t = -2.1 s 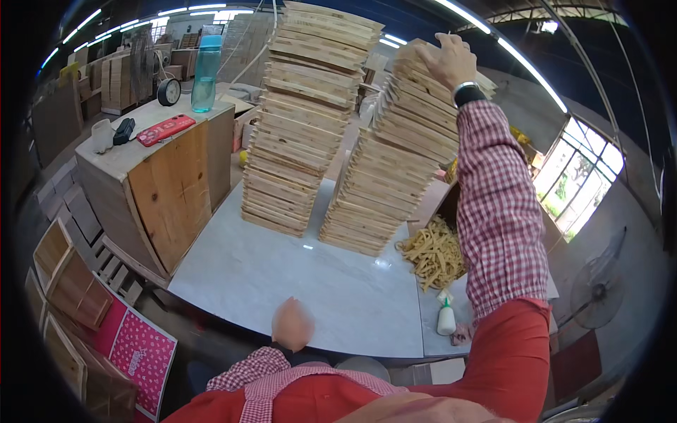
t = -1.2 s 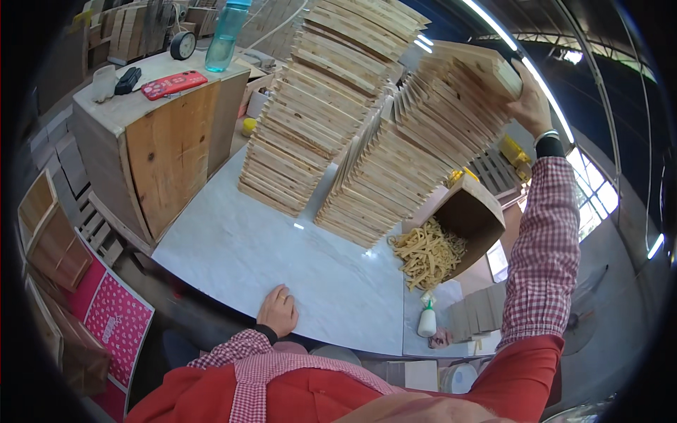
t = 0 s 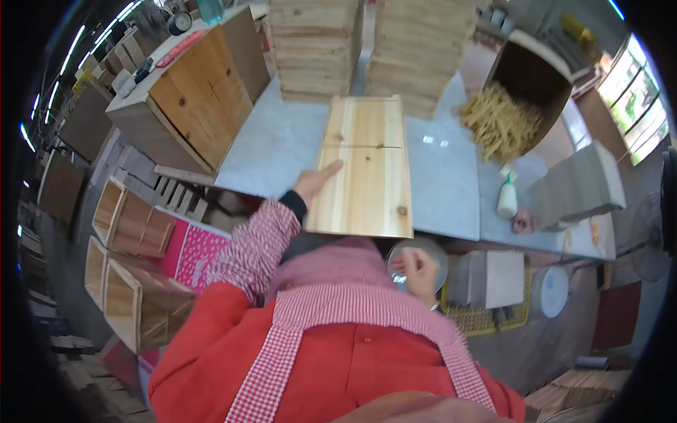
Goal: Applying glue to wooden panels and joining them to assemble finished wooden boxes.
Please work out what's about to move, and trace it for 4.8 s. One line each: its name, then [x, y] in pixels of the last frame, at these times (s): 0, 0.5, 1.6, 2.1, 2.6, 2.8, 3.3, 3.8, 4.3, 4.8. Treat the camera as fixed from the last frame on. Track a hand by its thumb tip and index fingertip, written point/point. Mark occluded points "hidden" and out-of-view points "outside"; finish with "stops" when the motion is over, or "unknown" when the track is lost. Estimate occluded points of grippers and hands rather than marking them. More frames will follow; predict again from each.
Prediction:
wooden panel with dark knots: [363, 169] [359, 181] [351, 181] [374, 166] [374, 166] [374, 166] [376, 147] [370, 151] [365, 153] [365, 152]
white glue bottle with green nozzle: [508, 198] [508, 198] [502, 190] [506, 162] [479, 141] [458, 130] [440, 126] [440, 127] [456, 136] [415, 119]
left hand: [340, 163]/[340, 173] [327, 150]/[314, 143] [285, 217]/[279, 214] unknown
right hand: [405, 252]/[400, 256] [415, 161]/[421, 151] [497, 192]/[513, 191] [506, 163]/[517, 167] [475, 141]/[482, 144] [456, 134]/[469, 136] [436, 126]/[455, 125] [437, 132]/[451, 123] [450, 139]/[465, 134] [414, 123]/[428, 115]

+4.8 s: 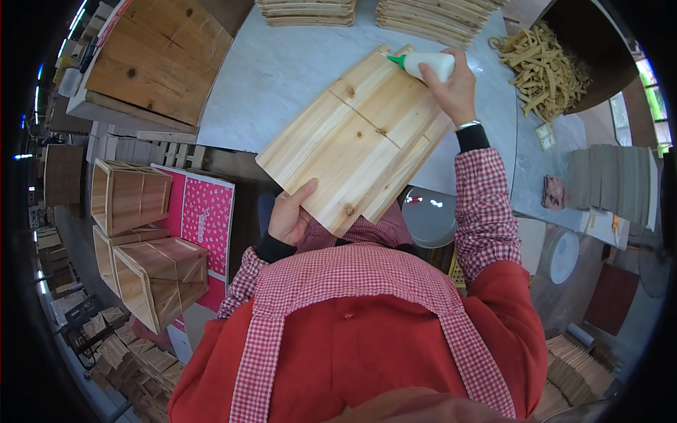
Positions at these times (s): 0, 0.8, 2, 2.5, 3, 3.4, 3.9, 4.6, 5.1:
wooden panel with dark knots: [349, 137] [333, 153] [356, 152] [364, 150] [349, 157] [337, 167] [337, 156] [337, 157] hidden
white glue bottle with green nozzle: [426, 66] [384, 100] [487, 140] [486, 121] [454, 160] [403, 226] [401, 220] [471, 133] [508, 163]
left hand: [312, 182]/[314, 175] [315, 179]/[317, 169] [302, 172]/[311, 162] [299, 171]/[308, 161] [300, 162]/[310, 150] [301, 159]/[312, 147] [304, 158]/[315, 144] [269, 178]/[280, 161] unknown
right hand: [425, 66]/[445, 56] [380, 104]/[404, 87] [499, 142]/[498, 143] [496, 117]/[497, 123] [464, 158]/[469, 154] [415, 223]/[425, 204] [411, 224]/[423, 204] [479, 138]/[489, 133] [523, 177]/[522, 163]

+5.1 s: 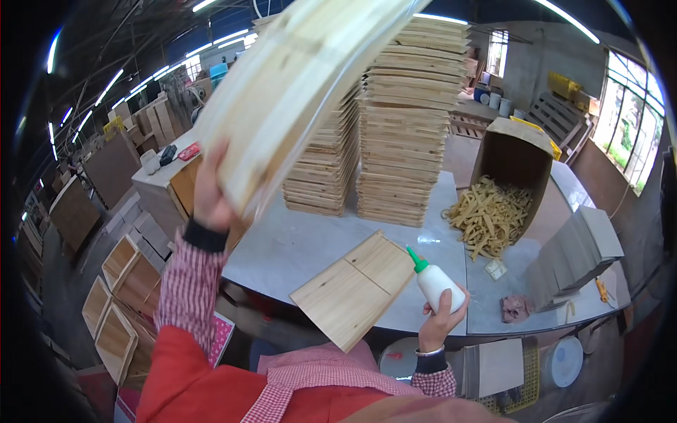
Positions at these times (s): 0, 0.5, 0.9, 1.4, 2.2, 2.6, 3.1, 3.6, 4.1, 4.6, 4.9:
pale fine-grained wooden panel: [357, 288] [357, 288] [357, 288] [357, 288] [355, 287] [361, 285] [358, 286] [346, 281] [336, 279] [284, 278] [260, 273]
white glue bottle with green nozzle: [439, 288] [432, 311] [392, 281] [377, 268] [437, 300] [453, 269] [438, 287] [397, 327] [382, 330] [415, 296] [429, 282]
left hand: [225, 142]/[248, 131] [381, 75]/[403, 76] [316, 228]/[326, 231] [305, 325]/[315, 331] [327, 311]/[338, 312] [324, 311]/[334, 312] [324, 307]/[332, 306] [319, 294]/[332, 291] [314, 291]/[325, 287] [254, 301]/[262, 296] [232, 297]/[230, 310]
right hand: [451, 292]/[454, 286] [439, 309]/[445, 306] [395, 278]/[407, 273] [375, 268]/[389, 258] [443, 295]/[448, 296] [459, 264]/[462, 270] [444, 281]/[448, 283] [404, 321]/[412, 313] [385, 327]/[395, 316] [424, 293]/[428, 288] [442, 280]/[441, 277]

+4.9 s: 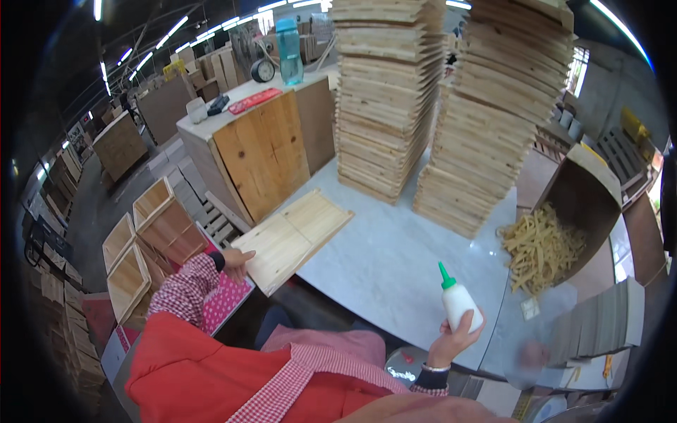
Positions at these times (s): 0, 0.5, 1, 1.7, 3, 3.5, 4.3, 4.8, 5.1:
wooden panel with long dark streak: hidden outside outside outside [388, 302] [374, 305] [370, 306] stops
wooden panel with small knots: hidden hidden hidden outside [392, 351] stops
white glue bottle with green nozzle: [460, 307] [473, 303] [470, 299] [467, 293] [473, 269] [444, 251] [444, 257] [463, 293] [402, 289]
left hand: [255, 257]/[250, 269] outside outside outside [334, 317]/[342, 321] [327, 326]/[336, 328] stops

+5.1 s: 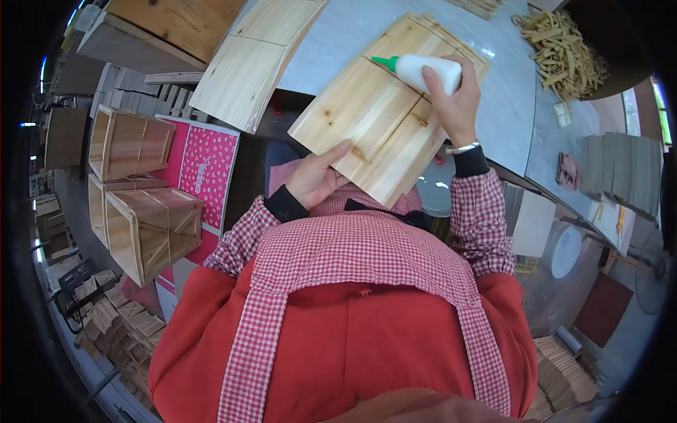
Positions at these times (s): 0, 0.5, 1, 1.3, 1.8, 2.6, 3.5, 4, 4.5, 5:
wooden panel with long dark streak: [383, 109] [382, 108] [389, 109] [386, 97] [384, 96] [368, 58] [284, 10] hidden hidden hidden
white glue bottle with green nozzle: [425, 73] [465, 109] [501, 144] [526, 114] [528, 72] [494, 116] [517, 123] [520, 131] [512, 94] [479, 43]
left hand: [345, 144]/[351, 138] [346, 147]/[352, 141] [340, 142]/[348, 133] [327, 138]/[341, 125] [322, 139]/[337, 125] [319, 89]/[334, 76] [246, 91]/[256, 69] unknown
right hand: [428, 69]/[446, 61] [466, 108]/[481, 95] [510, 144]/[520, 137] [544, 118]/[541, 116] [545, 70]/[542, 75] [511, 112]/[513, 105] [541, 136]/[537, 120] [542, 139]/[537, 129] [522, 95]/[523, 96] [482, 40]/[496, 39]

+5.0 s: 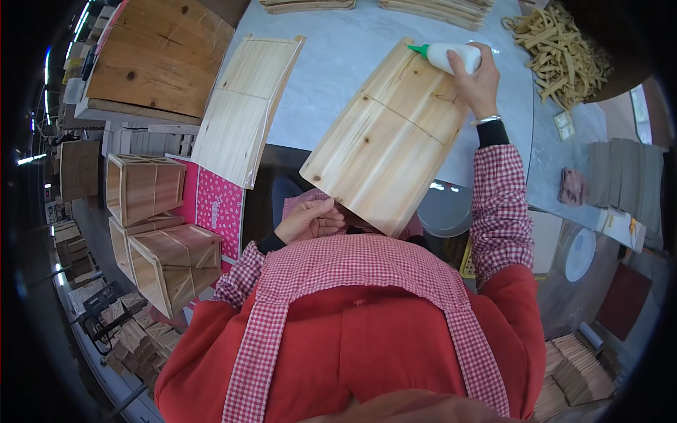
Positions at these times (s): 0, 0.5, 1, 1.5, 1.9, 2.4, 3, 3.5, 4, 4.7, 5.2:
wooden panel with small knots: [386, 140] [389, 138] [387, 142] [387, 143] [387, 144] [391, 140] [388, 136] [383, 106] [372, 109] [377, 117] [369, 94]
white glue bottle with green nozzle: [451, 58] [507, 98] [469, 107] [416, 106] [479, 158] [522, 157] [526, 111] [489, 164] [466, 189] [528, 102] [562, 148]
left hand: [328, 202]/[339, 206] [357, 189]/[367, 178] [365, 194]/[376, 179] unknown
right hand: [453, 54]/[470, 49] [507, 96]/[523, 89] [468, 103]/[488, 100] [415, 105]/[434, 90] [480, 155]/[497, 142] [533, 157]/[533, 153] [536, 108]/[538, 112] [502, 159]/[506, 150] [475, 190]/[486, 174] [539, 104]/[542, 106] [558, 150]/[565, 160]

